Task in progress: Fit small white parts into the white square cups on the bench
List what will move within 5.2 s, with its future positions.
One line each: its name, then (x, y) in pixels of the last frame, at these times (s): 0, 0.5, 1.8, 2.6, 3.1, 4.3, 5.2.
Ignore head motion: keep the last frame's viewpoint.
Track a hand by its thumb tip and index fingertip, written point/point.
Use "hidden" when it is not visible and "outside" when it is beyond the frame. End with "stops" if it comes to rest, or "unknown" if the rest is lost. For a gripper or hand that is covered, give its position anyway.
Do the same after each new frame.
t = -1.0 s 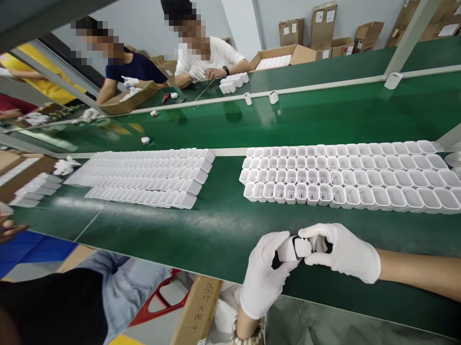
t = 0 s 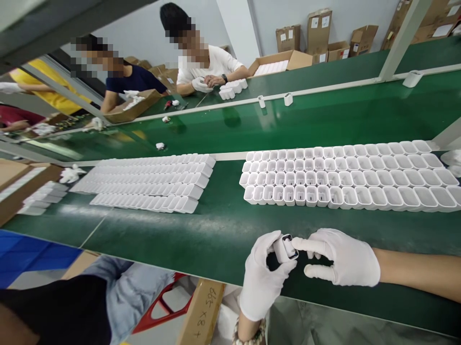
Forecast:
white square cup: (282, 250) (293, 252) (320, 265) (319, 270) (313, 271) hidden (259, 138)
small white part with circuit board: (290, 247) (296, 245) (304, 252) (305, 258) (306, 262) hidden hidden
white square cup: (244, 179) (244, 179) (244, 179) (244, 179) (244, 179) (242, 182) (236, 227)
left hand: (286, 258)/(279, 234) (290, 262)/(289, 235) (294, 257)/(291, 233) (305, 262)/(301, 246) (302, 260)/(296, 240) (238, 191)/(244, 181) (239, 229)/(236, 238)
right hand: (304, 271)/(288, 246) (306, 264)/(296, 255) (312, 274)/(301, 259) (314, 281)/(310, 277) (311, 277)/(303, 271) (307, 126)/(308, 125) (249, 140)/(251, 138)

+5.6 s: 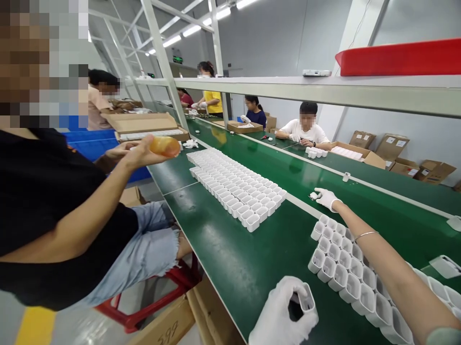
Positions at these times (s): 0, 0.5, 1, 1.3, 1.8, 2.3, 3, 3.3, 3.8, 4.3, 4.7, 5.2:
white square cup: (306, 299) (310, 311) outside outside outside outside outside outside outside outside outside outside
small white part with circuit board: (314, 196) (330, 202) outside outside outside outside outside outside outside outside outside outside
left hand: (303, 316)/(306, 307) (308, 322)/(309, 297) outside outside outside outside outside outside outside outside outside outside
right hand: (313, 196)/(313, 193) (318, 197)/(320, 198) outside outside outside outside outside outside outside outside outside outside

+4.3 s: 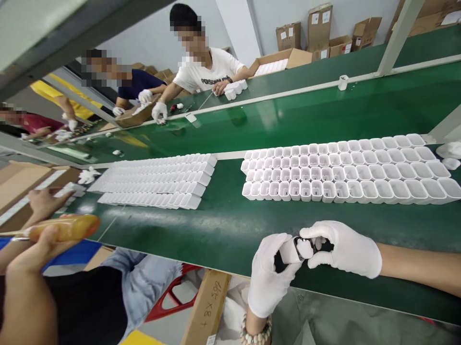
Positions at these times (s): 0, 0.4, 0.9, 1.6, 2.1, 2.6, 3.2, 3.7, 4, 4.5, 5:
white square cup: (290, 251) (295, 250) (313, 251) (316, 256) (314, 261) (304, 260) (300, 268) (306, 268) (308, 270) (311, 273) (302, 260)
small white part with circuit board: (304, 248) (305, 247) (309, 248) (317, 251) (315, 261) (304, 259) (301, 261) (308, 264) (311, 267) (314, 270) (302, 257)
left hand: (294, 257)/(287, 237) (300, 256)/(291, 236) (310, 252)/(310, 238) (327, 272)/(307, 238) (322, 264)/(313, 243) (314, 264)/(292, 235) (305, 265)/(292, 234) (312, 275)/(299, 234) (324, 278)/(299, 233) (330, 296)/(299, 235) (317, 264)/(289, 231)
right hand: (306, 266)/(301, 245) (304, 263)/(302, 243) (313, 238)/(312, 237) (314, 272)/(293, 245) (317, 289)/(303, 274) (308, 280)/(288, 262) (311, 260)/(304, 257) (310, 261)/(318, 263) (312, 266)/(310, 257) (317, 265)/(316, 263) (307, 246)/(303, 246)

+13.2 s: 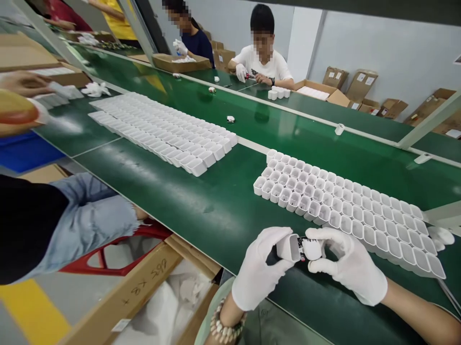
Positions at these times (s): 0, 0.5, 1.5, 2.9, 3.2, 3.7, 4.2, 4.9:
white square cup: (289, 248) (289, 254) (278, 247) (287, 261) (313, 223) (338, 196) (360, 175) (360, 175)
white square cup: (272, 155) (272, 155) (272, 155) (272, 155) (272, 155) hidden hidden (302, 120)
small white part with circuit board: (230, 119) (230, 119) (230, 119) (230, 119) (230, 119) (230, 119) (282, 117) (357, 115)
left hand: (288, 256)/(293, 233) (292, 255)/(293, 233) (290, 255)/(289, 234) (304, 289)/(307, 251) (294, 243)/(306, 210) unknown
right hand: (308, 264)/(305, 235) (306, 265)/(302, 242) (296, 261)/(296, 228) (298, 267)/(296, 267) (318, 229)/(314, 208) (322, 146)/(324, 142) (287, 139)/(288, 138) (340, 138)/(341, 114)

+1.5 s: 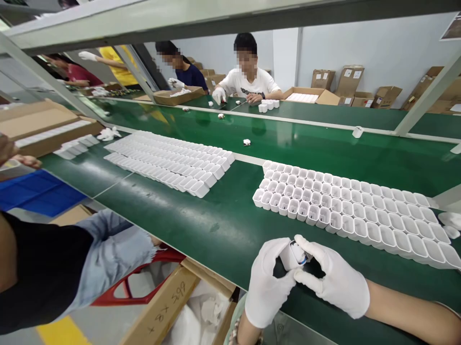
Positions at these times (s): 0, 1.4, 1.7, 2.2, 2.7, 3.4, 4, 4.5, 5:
white square cup: (290, 256) (300, 269) (320, 226) (342, 195) (360, 169) stops
white square cup: (267, 166) (267, 166) (267, 166) hidden hidden (279, 136) (310, 175) (312, 173) (313, 172)
small white part with circuit board: (247, 142) (247, 142) (247, 142) (247, 142) (269, 136) (323, 123) (365, 171) (364, 168) (358, 165)
left hand: (295, 264)/(289, 243) (314, 297)/(312, 257) (294, 251)/(301, 217) unknown
right hand: (300, 269)/(294, 236) (302, 275)/(301, 275) (313, 235)/(309, 214) (312, 150)/(314, 146) (279, 149)/(281, 147) (315, 146)/(315, 123) (351, 184)/(374, 141) (358, 178)/(368, 142) (354, 173)/(358, 139)

